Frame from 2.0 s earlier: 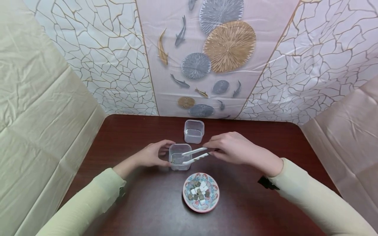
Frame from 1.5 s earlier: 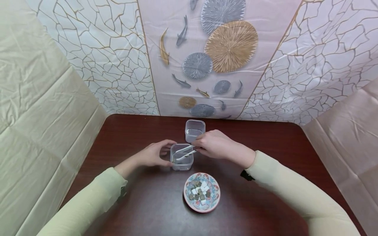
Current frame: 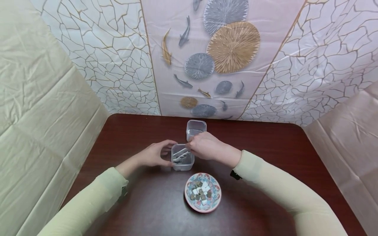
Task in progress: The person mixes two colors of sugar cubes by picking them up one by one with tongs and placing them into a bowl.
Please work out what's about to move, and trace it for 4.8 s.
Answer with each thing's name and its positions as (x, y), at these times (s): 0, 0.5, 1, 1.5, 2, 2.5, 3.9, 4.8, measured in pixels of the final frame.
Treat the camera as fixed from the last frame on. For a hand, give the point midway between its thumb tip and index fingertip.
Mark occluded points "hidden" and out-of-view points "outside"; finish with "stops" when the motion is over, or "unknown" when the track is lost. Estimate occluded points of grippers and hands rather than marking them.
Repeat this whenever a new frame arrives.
white-tipped tongs: (184, 153) (189, 152) (205, 157) (217, 172) (216, 170) (199, 152) (186, 151) (185, 153)
brown sugar cube: (175, 160) (177, 158) (190, 163) (201, 179) hidden hidden hidden hidden
right hand: (195, 150) (199, 149) (216, 154) (229, 167) (227, 165) (210, 148) (196, 147) (193, 149)

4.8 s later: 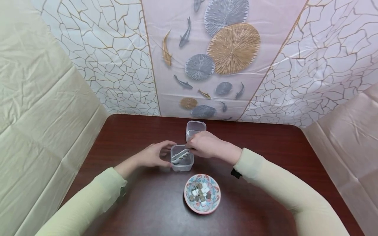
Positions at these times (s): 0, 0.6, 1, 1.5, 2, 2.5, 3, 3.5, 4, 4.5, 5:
white-tipped tongs: (184, 154) (194, 153) (205, 158) (215, 170) (215, 179) (212, 167) (199, 153) (191, 156) (188, 155) (189, 151) (189, 155)
brown sugar cube: (175, 161) (180, 160) (189, 164) (198, 178) (200, 187) stops
right hand: (192, 150) (204, 149) (217, 153) (228, 165) (227, 173) (223, 162) (209, 149) (201, 152) (197, 150) (200, 147) (199, 150)

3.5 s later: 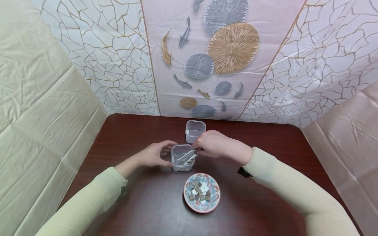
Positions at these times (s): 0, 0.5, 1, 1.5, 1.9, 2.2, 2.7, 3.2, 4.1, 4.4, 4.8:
white-tipped tongs: (191, 155) (187, 154) (188, 151) (188, 154) (189, 152) (192, 150) (206, 158) (217, 173) (199, 151) (192, 157) (188, 159)
brown sugar cube: hidden hidden hidden hidden (179, 160) (180, 157) (190, 165) (202, 182) hidden hidden hidden
right hand: (200, 151) (197, 149) (199, 147) (199, 150) (199, 148) (203, 146) (217, 153) (229, 167) (209, 148) (203, 152) (199, 155)

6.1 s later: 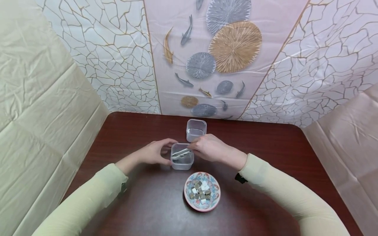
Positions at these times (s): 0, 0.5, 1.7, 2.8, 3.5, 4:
white-tipped tongs: (184, 152) (190, 151) (220, 170) (227, 160) (225, 157) (222, 159)
brown sugar cube: (174, 158) (178, 155) (204, 177) hidden hidden hidden
right hand: (196, 150) (201, 148) (232, 165) (240, 158) (236, 156) (232, 159)

